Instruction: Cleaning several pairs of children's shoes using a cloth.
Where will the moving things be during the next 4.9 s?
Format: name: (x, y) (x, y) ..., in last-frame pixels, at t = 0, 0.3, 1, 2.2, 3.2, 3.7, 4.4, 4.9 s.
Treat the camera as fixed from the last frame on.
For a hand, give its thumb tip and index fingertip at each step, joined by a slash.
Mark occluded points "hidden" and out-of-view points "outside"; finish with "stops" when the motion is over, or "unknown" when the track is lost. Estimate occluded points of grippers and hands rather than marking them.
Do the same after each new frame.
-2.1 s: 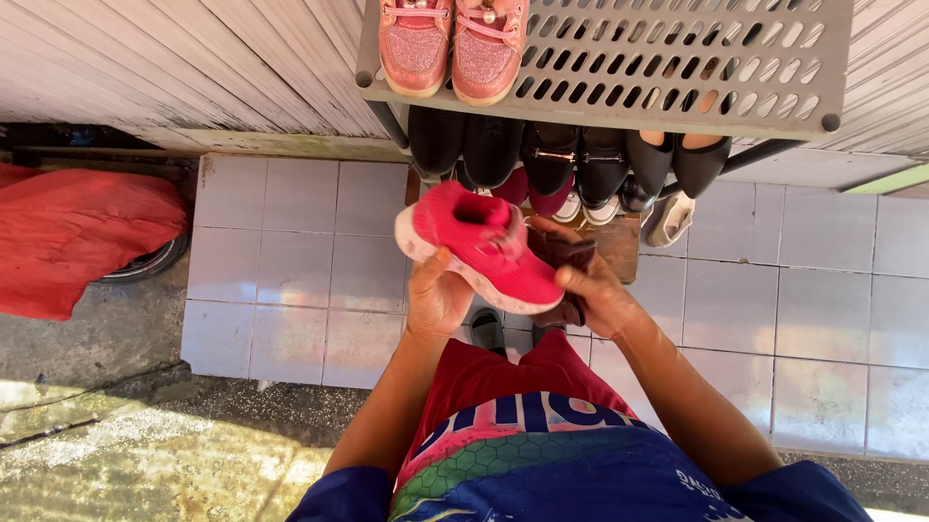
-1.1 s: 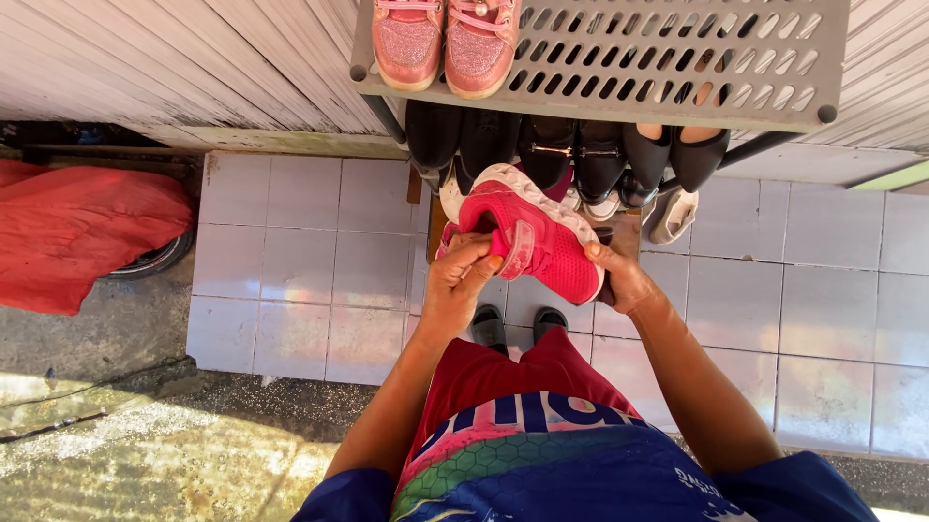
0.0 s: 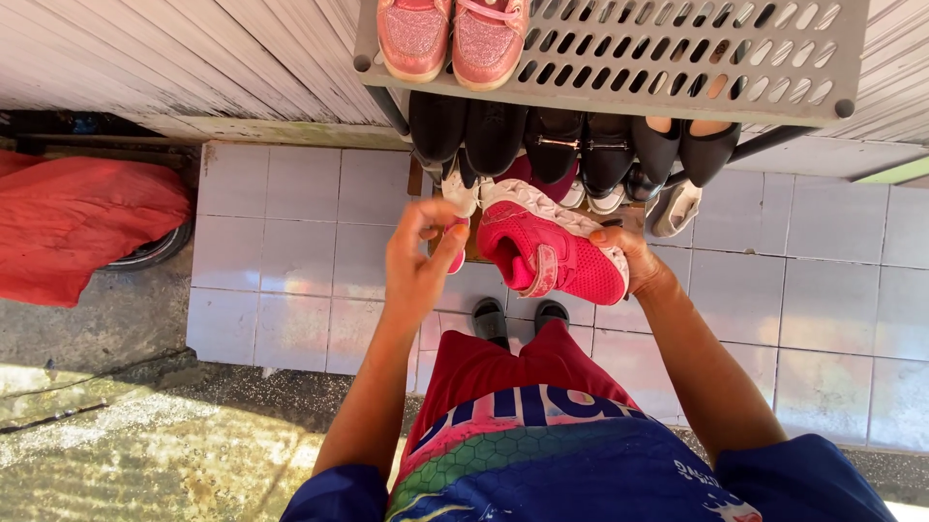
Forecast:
bright pink velcro sneaker: (552, 246) (532, 259) (484, 226) (523, 244) (506, 241) (504, 228) (507, 227) (520, 244)
dark brown cloth: (615, 276) (619, 276) (584, 223) (559, 214) (570, 221) (561, 250) (560, 226) (600, 195)
left hand: (469, 226)/(461, 214) (505, 251)/(476, 209) (447, 225)/(421, 223) (472, 246)/(493, 253) (458, 240)/(517, 268) (454, 244)/(490, 244) (484, 250)/(472, 209) (491, 259)/(489, 220)
right hand: (600, 233)/(577, 236) (568, 210)/(549, 223) (572, 239)/(562, 205) (549, 241)/(532, 217) (563, 232)/(552, 206) (554, 255)/(548, 224) (551, 240)/(558, 192) (588, 202)/(587, 177)

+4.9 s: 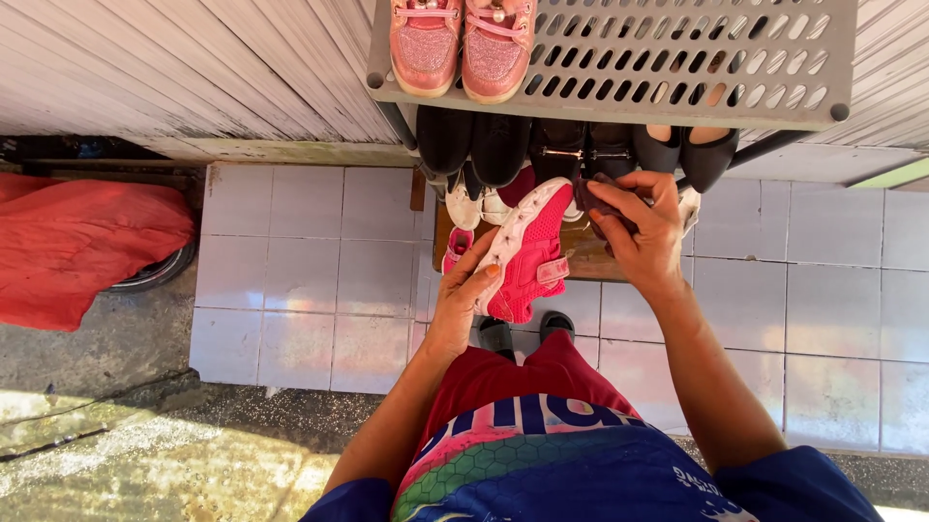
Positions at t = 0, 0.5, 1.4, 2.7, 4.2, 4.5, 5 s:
bright pink velcro sneaker: (525, 252) (528, 264) (541, 266) (520, 214) (543, 174) (527, 167) (536, 173)
dark brown cloth: (604, 203) (589, 210) (613, 242) (623, 200) (652, 120) (545, 224) (588, 174)
left hand: (498, 268)/(494, 229) (519, 280)/(508, 237) (516, 288)/(512, 246) (458, 237)/(531, 255) (529, 213)/(520, 202) (482, 211)/(504, 209) (472, 193)/(520, 189)
right hand: (592, 210)/(591, 185) (569, 231)/(564, 204) (609, 223)/(608, 197) (621, 208)/(618, 175) (647, 129)/(661, 94) (569, 230)/(538, 221) (595, 192)/(584, 159)

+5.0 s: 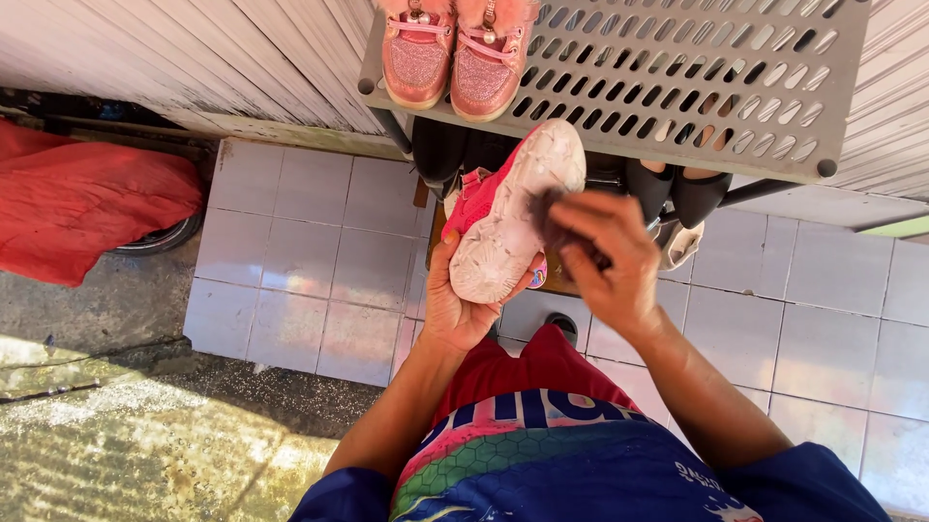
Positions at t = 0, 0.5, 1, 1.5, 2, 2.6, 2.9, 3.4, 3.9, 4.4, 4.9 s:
bright pink velcro sneaker: (514, 210) (512, 210) (501, 184) (483, 194) (530, 222) (563, 231) (559, 241) (540, 226) (548, 239) (564, 251) (558, 253)
dark brown cloth: (559, 220) (590, 251) (514, 276) (528, 297) (626, 197) (656, 213) (636, 219) (555, 269) (653, 191) (662, 225) (659, 228)
left hand: (449, 222)/(497, 223) (485, 268)/(471, 223) (498, 262)/(452, 211) (473, 256)/(442, 214) (515, 296)/(466, 226) (529, 314)/(487, 203) (535, 312)/(516, 220) (540, 306)/(512, 223) (527, 320)/(506, 232) (529, 340)/(521, 249) (523, 337)/(514, 251)
right hand: (565, 238)/(555, 207) (577, 244)/(580, 213) (536, 285)/(504, 266) (551, 291)/(519, 290) (639, 181)/(610, 169) (638, 196)/(652, 163) (614, 202)/(630, 168) (536, 278)/(523, 282) (648, 194)/(623, 198) (672, 194)/(673, 166) (657, 201)/(663, 176)

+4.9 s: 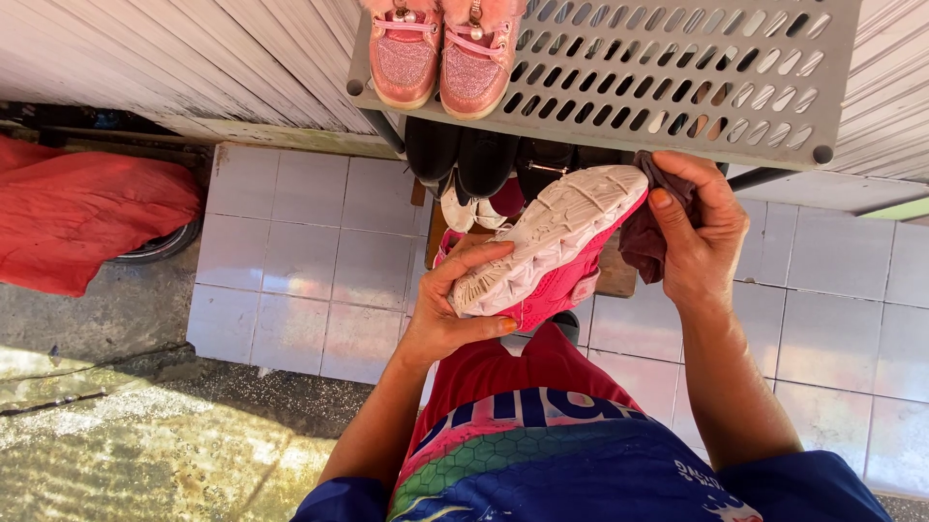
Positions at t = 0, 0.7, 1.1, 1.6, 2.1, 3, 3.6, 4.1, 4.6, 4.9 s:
bright pink velcro sneaker: (552, 246) (523, 244) (521, 243) (531, 226) (505, 215) (499, 223) (503, 222) (537, 260) (567, 154) (611, 89)
dark brown cloth: (653, 218) (619, 193) (608, 188) (602, 193) (565, 246) (548, 249) (547, 245) (620, 230) (609, 263) (616, 222)
left hand: (519, 332)/(508, 245) (498, 284)/(479, 229) (472, 262)/(479, 226) (454, 246)/(511, 252) (446, 237)/(506, 245) (454, 242)/(505, 247) (474, 248)/(499, 238) (500, 275)/(507, 233) (567, 193)/(523, 124) (587, 181)/(567, 105)
right hand: (651, 190)/(656, 164) (605, 210)/(579, 212) (574, 225)/(562, 183) (597, 195)/(594, 154) (554, 248)/(550, 217) (553, 265)/(534, 260) (548, 259)/(523, 263) (586, 248)/(609, 158) (585, 228)/(590, 213) (608, 173)/(616, 179)

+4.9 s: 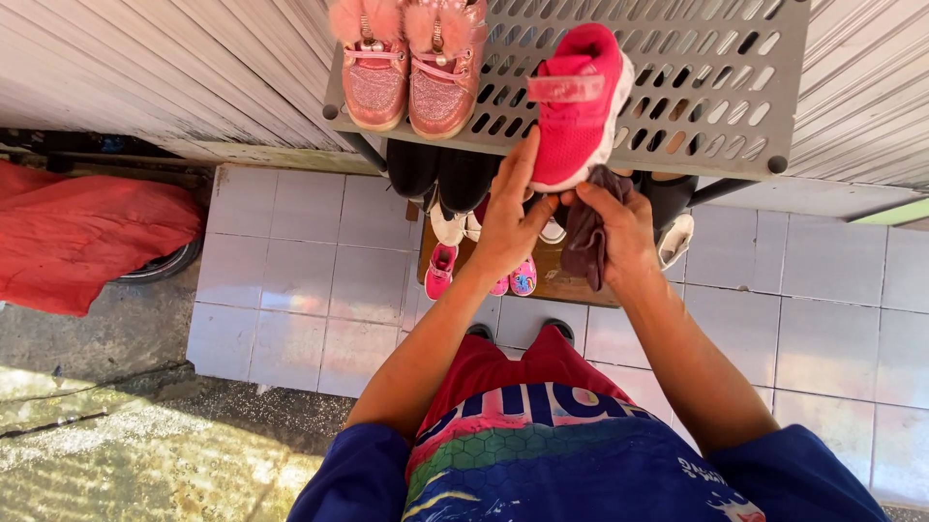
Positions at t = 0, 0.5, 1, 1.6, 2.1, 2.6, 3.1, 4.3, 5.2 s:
bright pink velcro sneaker: (578, 107) (575, 78) (565, 55) stops
bright pink velcro sneaker: (440, 270) (440, 270) (440, 270) (440, 270) (440, 270) (548, 115) (511, 162) (565, 148) (594, 180)
dark brown cloth: (589, 232) (591, 197) (617, 222) (573, 234) (561, 205) (556, 176) (559, 221) (572, 204) (665, 133)
left hand: (559, 194)/(536, 124) (569, 161)/(571, 129) (528, 184)/(534, 162) (507, 237)/(515, 217) (500, 224)/(505, 201) (524, 214)/(522, 195) (469, 199)/(495, 202) (568, 247)/(521, 169) (576, 276)/(547, 187)
right hand: (579, 186)/(587, 192) (589, 151)/(606, 127) (589, 196)/(602, 162) (560, 232)/(563, 216) (552, 208)/(549, 186) (546, 174)/(547, 153) (547, 234)/(532, 220) (548, 234)/(518, 235) (673, 123)/(635, 139)

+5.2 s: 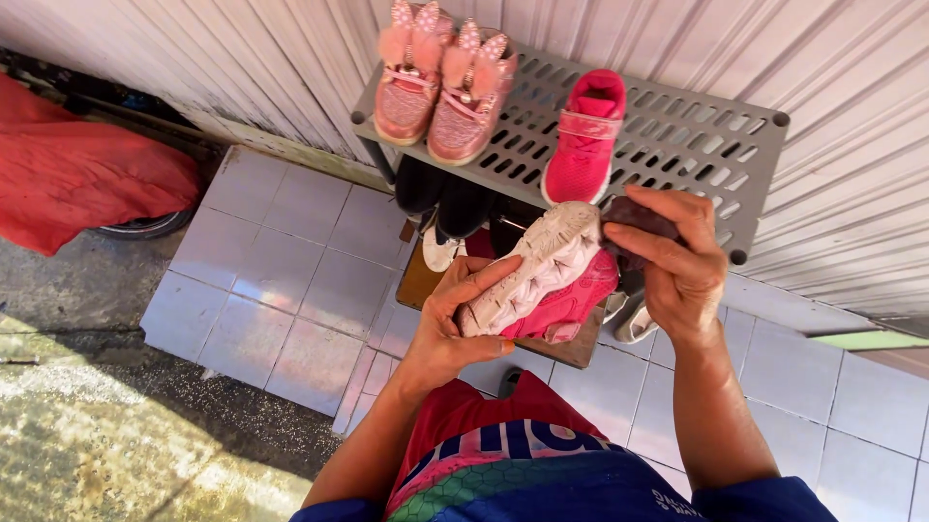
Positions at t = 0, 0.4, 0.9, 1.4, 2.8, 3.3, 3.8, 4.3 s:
bright pink velcro sneaker: (544, 278) (532, 258) (502, 282) (442, 273) (432, 273) (432, 250) (443, 222) (386, 202)
dark brown cloth: (636, 232) (568, 285) (607, 232) (575, 255) (536, 272) (566, 259) (536, 276) (528, 320)
left hand: (523, 355)/(514, 258) (529, 333)/(515, 248) (473, 345)/(487, 252) (431, 282)/(463, 249) (443, 257)/(488, 267) (480, 290)/(441, 222) (476, 287)/(438, 213) (380, 209)/(376, 177)
right hand: (645, 224)/(607, 231) (533, 323)/(508, 319) (598, 235)/(583, 227) (572, 256)/(578, 222) (533, 283)/(498, 285) (609, 254)/(568, 238) (512, 257)/(513, 251) (527, 301)/(515, 308)

